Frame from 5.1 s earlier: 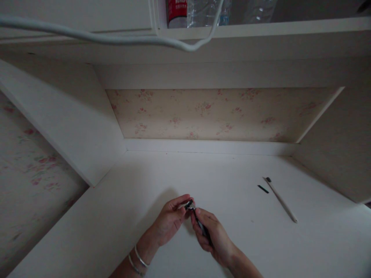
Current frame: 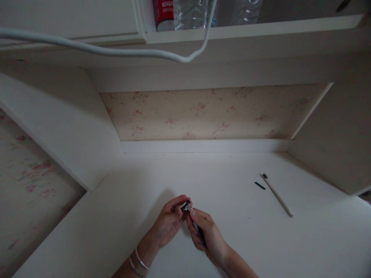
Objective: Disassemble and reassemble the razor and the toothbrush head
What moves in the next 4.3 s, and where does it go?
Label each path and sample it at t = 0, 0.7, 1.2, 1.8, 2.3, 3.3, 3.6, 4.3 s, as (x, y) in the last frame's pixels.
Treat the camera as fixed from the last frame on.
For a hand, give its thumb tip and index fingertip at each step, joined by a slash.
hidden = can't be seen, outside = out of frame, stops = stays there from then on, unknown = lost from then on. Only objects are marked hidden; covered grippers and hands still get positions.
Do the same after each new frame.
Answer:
green and black razor head: (185, 205) (183, 211) (184, 210) (185, 208) (185, 207) (188, 204) (192, 200) (187, 203)
left hand: (181, 212)/(184, 198) (181, 217)/(186, 204) (180, 219)/(188, 204) (180, 214)/(185, 201) (183, 214)/(186, 202) (183, 206)/(186, 199) stops
right hand: (191, 208)/(192, 226) (190, 213)/(186, 228) (190, 214)/(183, 225) (189, 218)/(190, 228) (187, 215)/(190, 229) (194, 204)/(188, 212) stops

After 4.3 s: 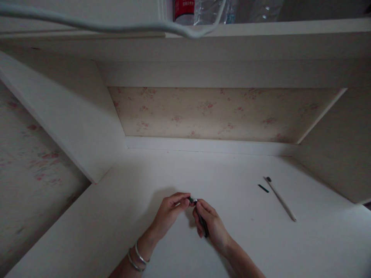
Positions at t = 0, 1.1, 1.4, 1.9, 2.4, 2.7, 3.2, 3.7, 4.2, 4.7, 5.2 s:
left hand: (188, 201)/(192, 195) (186, 207)/(192, 197) (185, 210)/(192, 200) (185, 209)/(191, 199) (186, 207)/(192, 199) (186, 209)/(191, 199) (185, 213)/(189, 198) (188, 213)/(192, 198) (189, 212)/(191, 198) (186, 209)/(189, 196) (181, 201)/(186, 193)
right hand: (197, 201)/(191, 208) (196, 205)/(192, 216) (197, 207)/(195, 220) (197, 208)/(197, 224) (198, 206)/(194, 221) (197, 207)/(195, 223) (194, 209)/(193, 224) (193, 210)/(191, 220) (194, 209)/(192, 220) (194, 210)/(195, 224) (199, 204)/(196, 218)

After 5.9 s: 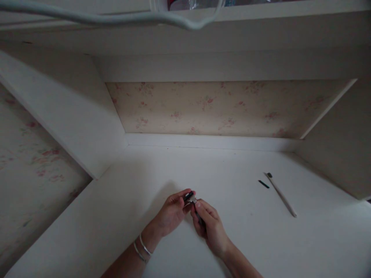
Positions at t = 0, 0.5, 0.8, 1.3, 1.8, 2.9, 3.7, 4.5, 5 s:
left hand: (183, 200)/(189, 191) (186, 201)/(190, 191) (184, 199)/(190, 193) (184, 199)/(191, 193) (185, 200)/(190, 192) (185, 202)/(189, 194) (185, 204)/(189, 196) (185, 203)/(191, 196) (186, 206)/(192, 205)

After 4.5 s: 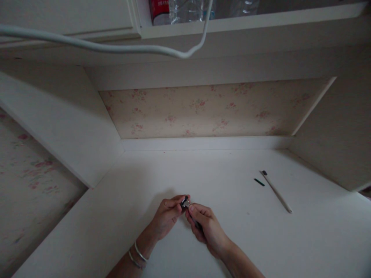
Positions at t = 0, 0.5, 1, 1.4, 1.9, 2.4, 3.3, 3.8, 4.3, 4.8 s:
grey and black razor handle: (197, 223) (197, 226) (194, 222) (197, 224) (194, 225) (192, 218) (234, 198) (259, 187) (257, 184) (256, 185)
green and black razor head: (185, 202) (184, 204) (183, 201) (183, 201) (185, 198) (193, 196) (234, 179) (251, 175) (249, 174) (246, 175)
left hand: (181, 206)/(186, 200) (182, 209)/(188, 208) (181, 204)/(186, 201) (180, 204)/(185, 196) (181, 202)/(185, 193) (179, 197)/(186, 194) (180, 198)/(186, 195) (183, 199)/(189, 196) stops
right hand: (190, 204)/(191, 220) (189, 206)/(189, 222) (191, 202)/(190, 220) (189, 208)/(191, 219) (193, 202)/(185, 210) (196, 199)/(191, 202) (231, 190)/(230, 182) (257, 185)/(252, 180) stops

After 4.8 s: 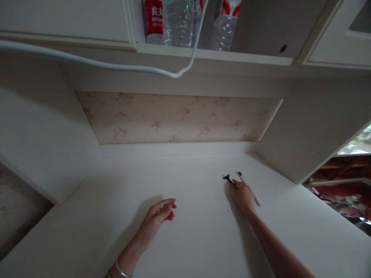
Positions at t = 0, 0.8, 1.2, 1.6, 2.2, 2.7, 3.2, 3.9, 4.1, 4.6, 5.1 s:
grey and black razor handle: (234, 185) (233, 190) (233, 190) (233, 190) (233, 190) (233, 190) (233, 190) (233, 190) (233, 190) (225, 186) (160, 204)
green and black razor head: (226, 177) (225, 177) (225, 177) (225, 177) (225, 177) (225, 177) (225, 177) (225, 177) (225, 177) (219, 175) (158, 186)
left hand: (171, 205)/(177, 201) (180, 214)/(179, 224) (182, 215)/(181, 226) (181, 217)/(180, 227) (180, 216)/(179, 225) (179, 214)/(181, 218) (172, 202)/(170, 214) (171, 209)/(173, 203) (172, 211)/(173, 204) (171, 205)/(172, 203) (165, 199)/(167, 199)
right hand: (233, 184)/(233, 181) (179, 209)/(178, 214) (181, 208)/(179, 214) (187, 201)/(185, 204) (187, 202)/(185, 204) (188, 202)/(186, 203) (192, 197)/(197, 211) (203, 202)/(201, 198) (229, 189)/(228, 187) (227, 186)/(226, 187) (166, 204)/(164, 202)

